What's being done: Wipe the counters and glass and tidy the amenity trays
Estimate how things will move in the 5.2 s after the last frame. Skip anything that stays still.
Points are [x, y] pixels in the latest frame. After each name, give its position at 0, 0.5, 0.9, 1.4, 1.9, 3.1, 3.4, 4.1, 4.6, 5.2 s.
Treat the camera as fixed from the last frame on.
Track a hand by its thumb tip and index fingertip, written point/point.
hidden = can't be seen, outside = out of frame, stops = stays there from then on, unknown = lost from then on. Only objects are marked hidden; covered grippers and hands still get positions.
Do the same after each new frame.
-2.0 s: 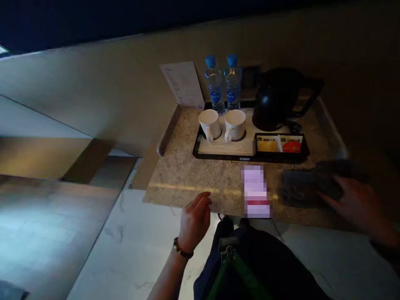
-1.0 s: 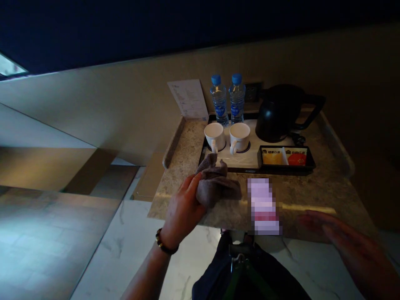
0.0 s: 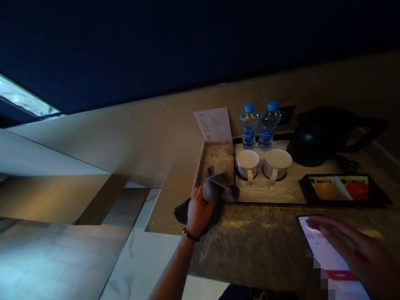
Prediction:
gray cleaning cloth: [214, 192] [222, 153] [227, 157] [218, 201] [228, 215] [231, 236] [230, 239] [265, 215] [341, 202] [359, 188]
left hand: [213, 196]/[211, 191] [231, 149]/[218, 146] [232, 150]/[230, 148] [218, 201]/[214, 202] [245, 217]/[245, 199] [233, 230]/[219, 223] [231, 228]/[218, 222] [268, 234]/[268, 215] outside/[391, 213] outside/[382, 190]

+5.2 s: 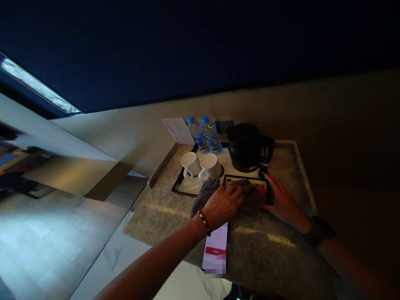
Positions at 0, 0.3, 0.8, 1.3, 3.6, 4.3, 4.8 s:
gray cleaning cloth: [224, 192] [234, 176] [232, 101] [222, 115] [136, 174] [124, 173] [124, 173]
water bottle with blue cap: [198, 134] [198, 134] [198, 134] [198, 134] [198, 134] [185, 138] [187, 137]
water bottle with blue cap: [211, 134] [211, 134] [211, 134] [211, 134] [211, 134] [204, 125] [203, 134]
left hand: [242, 202]/[244, 197] [255, 187]/[254, 185] [244, 131]/[253, 124] [233, 125]/[234, 127] [159, 172]/[162, 164] [184, 138]/[179, 126] [186, 139]/[180, 126]
right hand: [262, 202]/[265, 174] [259, 201]/[263, 176] [270, 165]/[276, 150] [265, 146]/[265, 145] [197, 126]/[200, 108] [190, 118]/[197, 108] [187, 129]/[193, 120]

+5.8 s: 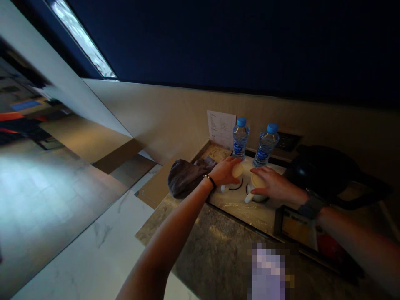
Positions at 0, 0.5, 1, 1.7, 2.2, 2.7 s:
gray cleaning cloth: [189, 176] [189, 176] [189, 176] [189, 176] [193, 177] [186, 193]
left hand: [239, 183]/[242, 160] [238, 169]/[236, 150] [240, 185]/[239, 177] [232, 211]/[232, 212] [203, 189]/[208, 176] [186, 199]/[195, 188]
right hand: [252, 193]/[249, 172] [261, 182]/[256, 164] [268, 189]/[264, 181] [267, 225]/[265, 232] [316, 229]/[307, 220] [342, 258]/[340, 221]

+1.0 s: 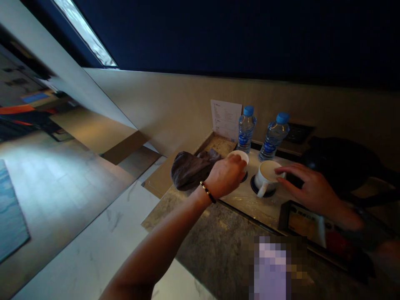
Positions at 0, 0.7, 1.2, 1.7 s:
gray cleaning cloth: [194, 168] [194, 168] [196, 169] [189, 186]
left hand: [245, 179]/[244, 170] [235, 203]/[236, 205] [206, 181]/[212, 168] [189, 191]/[198, 180]
right hand: [275, 183]/[271, 174] [272, 219]/[270, 226] [327, 227]/[316, 216] [352, 255]/[352, 219]

